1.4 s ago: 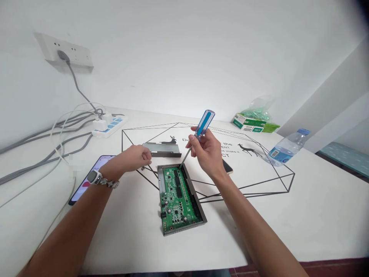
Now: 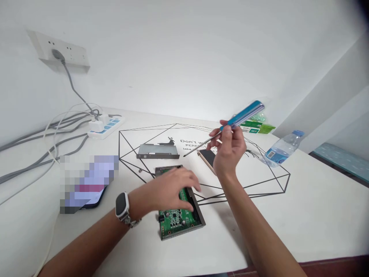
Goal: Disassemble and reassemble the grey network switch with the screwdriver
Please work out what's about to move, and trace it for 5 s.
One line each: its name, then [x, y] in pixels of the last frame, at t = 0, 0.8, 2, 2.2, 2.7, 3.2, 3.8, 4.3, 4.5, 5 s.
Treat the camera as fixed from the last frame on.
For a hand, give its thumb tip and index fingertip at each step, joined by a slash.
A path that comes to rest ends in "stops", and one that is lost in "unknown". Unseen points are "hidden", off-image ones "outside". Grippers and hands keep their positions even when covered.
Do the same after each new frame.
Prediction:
blue-handled screwdriver: [228, 125] [214, 136] [181, 152] [185, 150] [191, 147] [197, 144] [198, 144] [200, 144] [203, 142] [206, 137]
small screw: hidden hidden hidden hidden [150, 162] [154, 159] [154, 158] [157, 160] [159, 161] [162, 159]
left hand: [194, 207]/[198, 194] [188, 180]/[181, 183] [141, 168]/[142, 170] [140, 169]/[143, 169] [146, 164]/[147, 167] [153, 160]/[151, 163] [154, 159]/[151, 163] [157, 161]/[155, 163] [158, 162]/[157, 164] [163, 161]/[161, 163]
right hand: [226, 125]/[220, 124] [210, 132]/[213, 134] [182, 146]/[182, 149] [184, 144]/[185, 147] [192, 140]/[191, 143] [199, 137]/[199, 142] [200, 137]/[201, 142] [202, 136]/[202, 140] [202, 135]/[202, 139] [198, 137]/[203, 138]

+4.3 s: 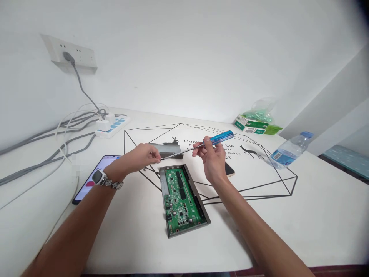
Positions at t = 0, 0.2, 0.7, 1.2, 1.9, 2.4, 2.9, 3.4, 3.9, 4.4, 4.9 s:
blue-handled screwdriver: [204, 144] [207, 143] [210, 137] [212, 138] [190, 129] [176, 134] stops
small screw: [161, 159] [163, 161] [166, 159] [169, 159] [171, 166] hidden hidden hidden hidden hidden hidden
left hand: [161, 160]/[159, 162] [162, 161]/[161, 164] [167, 160]/[165, 162] [170, 160]/[167, 162] [170, 166]/[169, 168] [167, 166]/[164, 169] [167, 166]/[164, 168] [171, 163]/[167, 166] [172, 164]/[169, 164] [171, 161]/[168, 165] [173, 160]/[167, 162]
right hand: [206, 136]/[206, 141] [206, 135]/[206, 139] [202, 137]/[207, 139] [207, 135]/[212, 137] [179, 146]/[177, 142] [169, 151]/[168, 148] [167, 152]/[168, 150] [166, 153]/[166, 149] [168, 153]/[166, 155] [169, 152]/[164, 150] [167, 152]/[170, 154]

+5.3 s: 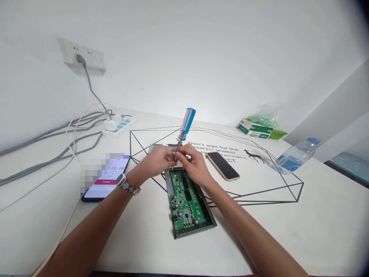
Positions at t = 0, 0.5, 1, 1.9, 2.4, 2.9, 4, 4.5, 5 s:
blue-handled screwdriver: [183, 137] [181, 136] [182, 138] [182, 137] [184, 136] [181, 134] [183, 135] [213, 139] [210, 140]
left hand: [178, 163]/[175, 167] [181, 163]/[176, 164] [178, 163]/[177, 167] [179, 162]/[176, 165] [179, 163]/[180, 166] [181, 160]/[179, 166] [182, 161]/[180, 164] [193, 163]/[194, 162] [197, 166]/[199, 166]
right hand: [177, 153]/[172, 151] [174, 152]/[178, 156] [177, 151]/[172, 150] [176, 150]/[177, 151] [179, 140]/[178, 141] [175, 134]/[184, 138] [181, 137]/[181, 138] [209, 139]/[211, 140] [208, 141]/[208, 142]

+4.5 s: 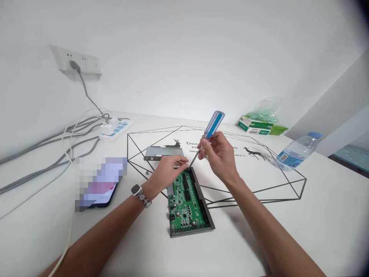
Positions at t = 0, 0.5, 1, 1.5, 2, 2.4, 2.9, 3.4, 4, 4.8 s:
blue-handled screwdriver: [206, 138] [203, 140] [205, 139] [207, 139] [205, 139] [201, 139] [231, 134] [239, 137] [222, 141] [189, 155]
grey switch base with green circuit board: [188, 202] [188, 202] [188, 202] [188, 202] [188, 203] [188, 202] [187, 209] [185, 214] [176, 205] [175, 207]
left hand: [188, 164]/[190, 163] [193, 166]/[195, 167] [192, 166]/[193, 167] [192, 166]/[196, 166] [192, 166]/[194, 170] [192, 165]/[193, 169] [193, 189]/[195, 171] [200, 201]/[191, 186] [166, 172]/[161, 171] [143, 170]/[145, 172]
right hand: [202, 139]/[204, 140] [201, 142]/[202, 142] [205, 140]/[200, 139] [201, 141]/[209, 145] [199, 140]/[197, 145] [194, 138]/[205, 152] [229, 129]/[224, 130] [241, 127]/[241, 128] [222, 132]/[225, 132] [187, 150]/[191, 152]

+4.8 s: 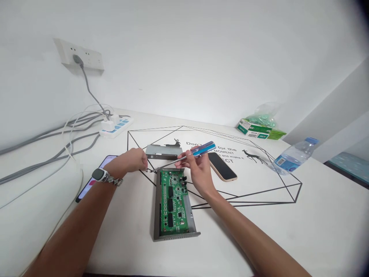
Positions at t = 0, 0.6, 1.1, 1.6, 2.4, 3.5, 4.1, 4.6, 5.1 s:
blue-handled screwdriver: [189, 155] [192, 154] [199, 149] [204, 147] [211, 145] [198, 139] [193, 139] stops
small screw: hidden hidden [157, 163] [161, 159] [167, 154] [179, 167] hidden hidden hidden
left hand: [142, 168]/[145, 170] [145, 163]/[148, 165] [155, 167]/[155, 169] [161, 161]/[157, 165] [168, 156]/[166, 160] [177, 164]/[179, 168] [183, 166]/[184, 166] [187, 162]/[185, 167] [189, 162]/[184, 165]
right hand: [188, 150]/[191, 151] [191, 148]/[194, 151] [203, 142]/[203, 145] [206, 139]/[208, 143] [216, 135]/[217, 142] [191, 149]/[189, 150] [187, 150]/[187, 152] [185, 152]/[182, 149] [185, 151]/[187, 153]

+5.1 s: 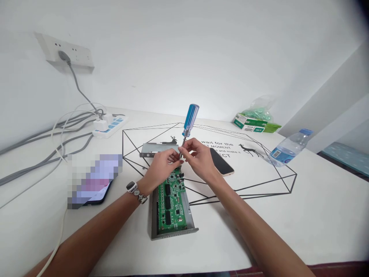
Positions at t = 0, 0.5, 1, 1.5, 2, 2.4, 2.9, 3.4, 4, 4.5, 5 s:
right hand: [180, 148]/[183, 150] [179, 150]/[179, 150] [179, 150]/[176, 147] [178, 149]/[181, 153] [181, 149]/[178, 150] [179, 148]/[181, 151] [180, 148]/[178, 149] [179, 146]/[182, 151] [181, 141]/[181, 137] [179, 134]/[186, 138] [183, 134]/[182, 133]

